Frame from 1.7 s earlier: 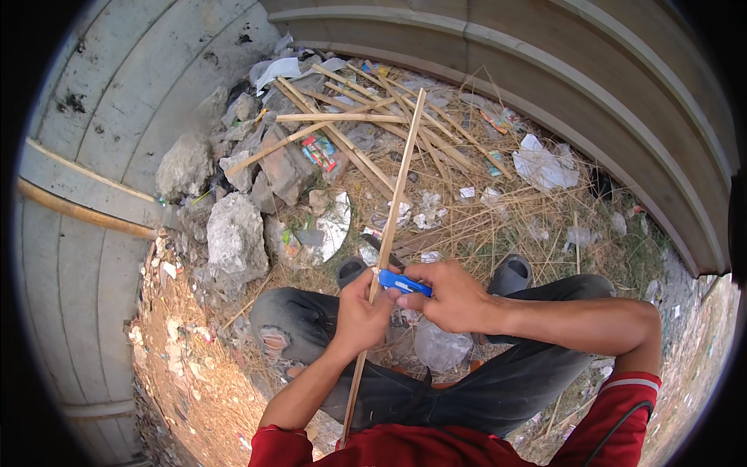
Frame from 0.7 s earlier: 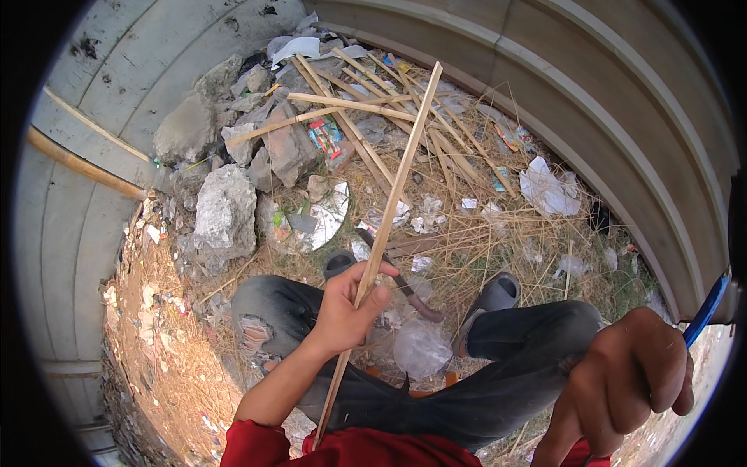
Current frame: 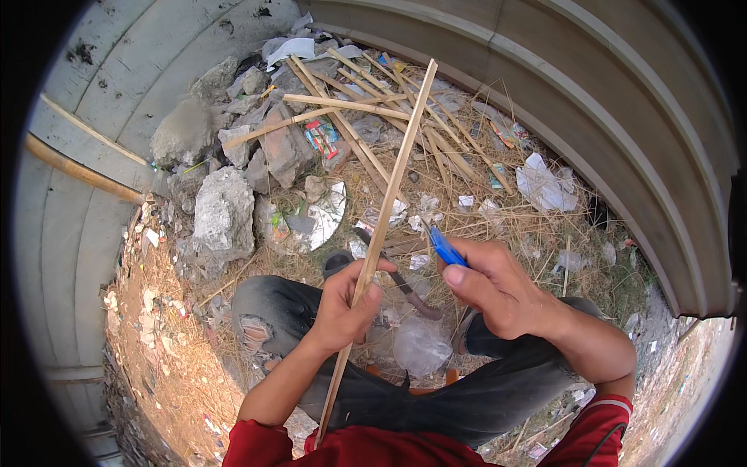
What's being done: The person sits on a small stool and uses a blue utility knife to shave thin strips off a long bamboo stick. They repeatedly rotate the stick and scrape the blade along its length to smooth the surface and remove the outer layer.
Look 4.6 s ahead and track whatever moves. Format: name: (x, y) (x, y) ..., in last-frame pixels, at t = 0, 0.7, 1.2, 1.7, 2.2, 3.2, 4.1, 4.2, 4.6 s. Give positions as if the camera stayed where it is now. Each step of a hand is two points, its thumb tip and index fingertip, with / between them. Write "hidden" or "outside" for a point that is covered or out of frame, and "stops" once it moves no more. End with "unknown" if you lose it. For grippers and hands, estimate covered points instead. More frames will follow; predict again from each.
long bamboo strip: (375, 251) (383, 260) (384, 265) (370, 271) (374, 270) (380, 269) (397, 271) (401, 271) (379, 270)
blue utility knife: (448, 253) (403, 289) (404, 290) (394, 272) (417, 267) (397, 288) (492, 187) (465, 201) (411, 276)
left hand: (379, 286)/(391, 269) (399, 300)/(399, 266) (402, 298)/(401, 270) (396, 280)/(388, 274) (394, 286)/(390, 280) (397, 294)/(391, 298) (383, 306)/(396, 317) (387, 303)/(401, 314) (375, 281)/(392, 272)
right hand: (452, 284)/(453, 285) (404, 308)/(408, 290) (409, 312)/(415, 295) (401, 290)/(418, 274) (424, 283)/(435, 266) (409, 300)/(423, 279) (460, 199)/(472, 205) (430, 218)/(446, 217) (404, 288)/(424, 275)

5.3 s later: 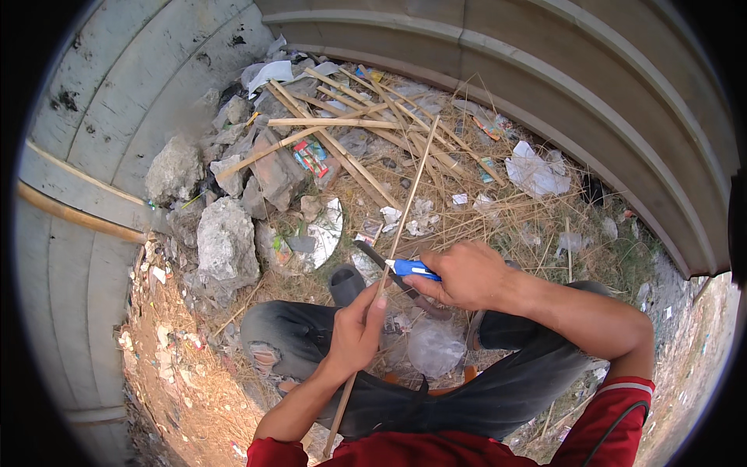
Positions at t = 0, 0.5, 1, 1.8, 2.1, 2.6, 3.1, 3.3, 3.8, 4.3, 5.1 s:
long bamboo strip: (382, 283) (392, 286) (390, 289) (395, 283) (398, 285) (394, 287) (399, 293) (402, 297) (390, 284) (385, 291) (394, 292)
blue utility knife: (416, 270) (494, 159) (469, 168) (440, 239) (472, 162) (427, 266) (539, 125) (497, 162) (431, 244) (465, 162) (447, 190)
left hand: (381, 301)/(386, 282) (382, 306)/(400, 295) (388, 305)/(394, 287) (380, 303)/(404, 297) (377, 307)/(409, 309) (369, 307)/(406, 313) (371, 317)/(406, 325) (375, 317)/(409, 325) (365, 305)/(401, 315) (368, 298)/(405, 308) (371, 307)/(405, 315)
right hand: (417, 265)/(438, 260) (483, 163)/(499, 185) (459, 183)/(477, 190) (441, 241)/(458, 241) (471, 172)/(488, 187) (429, 272)/(445, 262) (534, 131)/(537, 165) (481, 170)/(496, 196) (433, 253)/(452, 251) (462, 167)/(483, 183) (428, 211)/(447, 230)

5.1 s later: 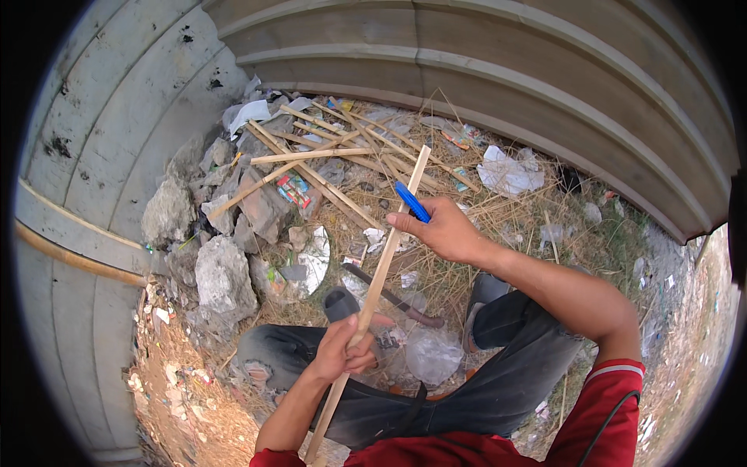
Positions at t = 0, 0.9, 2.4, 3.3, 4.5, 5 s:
long bamboo strip: (371, 299) (222, 269) (250, 257) (278, 187) (286, 172) (277, 181)
blue utility knife: (412, 202) (362, 314) (387, 241) (419, 289) stops
machete with brown handle: (392, 298) (392, 298) (392, 298) (392, 298) (309, 207) (311, 208)
left hand: (352, 315)/(386, 321) (191, 289)/(200, 255) (176, 258)/(177, 238) (253, 173)/(252, 165) (266, 154)/(256, 144) (257, 163)/(250, 151)
right hand: (390, 221)/(413, 237) (329, 229)/(332, 247) (381, 227)/(398, 234) (418, 317)/(430, 315) (370, 269)/(383, 277) (392, 234)/(385, 266)

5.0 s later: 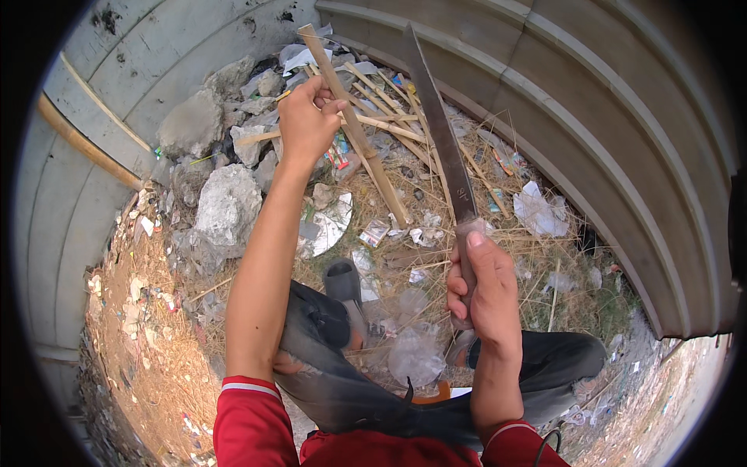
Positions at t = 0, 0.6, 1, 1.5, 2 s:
machete with brown handle: (455, 177) (429, 212) (404, 210) (470, 168) (412, 223)
right hand: (479, 231)/(456, 259) (455, 236)/(437, 266) (416, 263)/(423, 263) (473, 235)/(449, 253) (429, 246)/(418, 271)

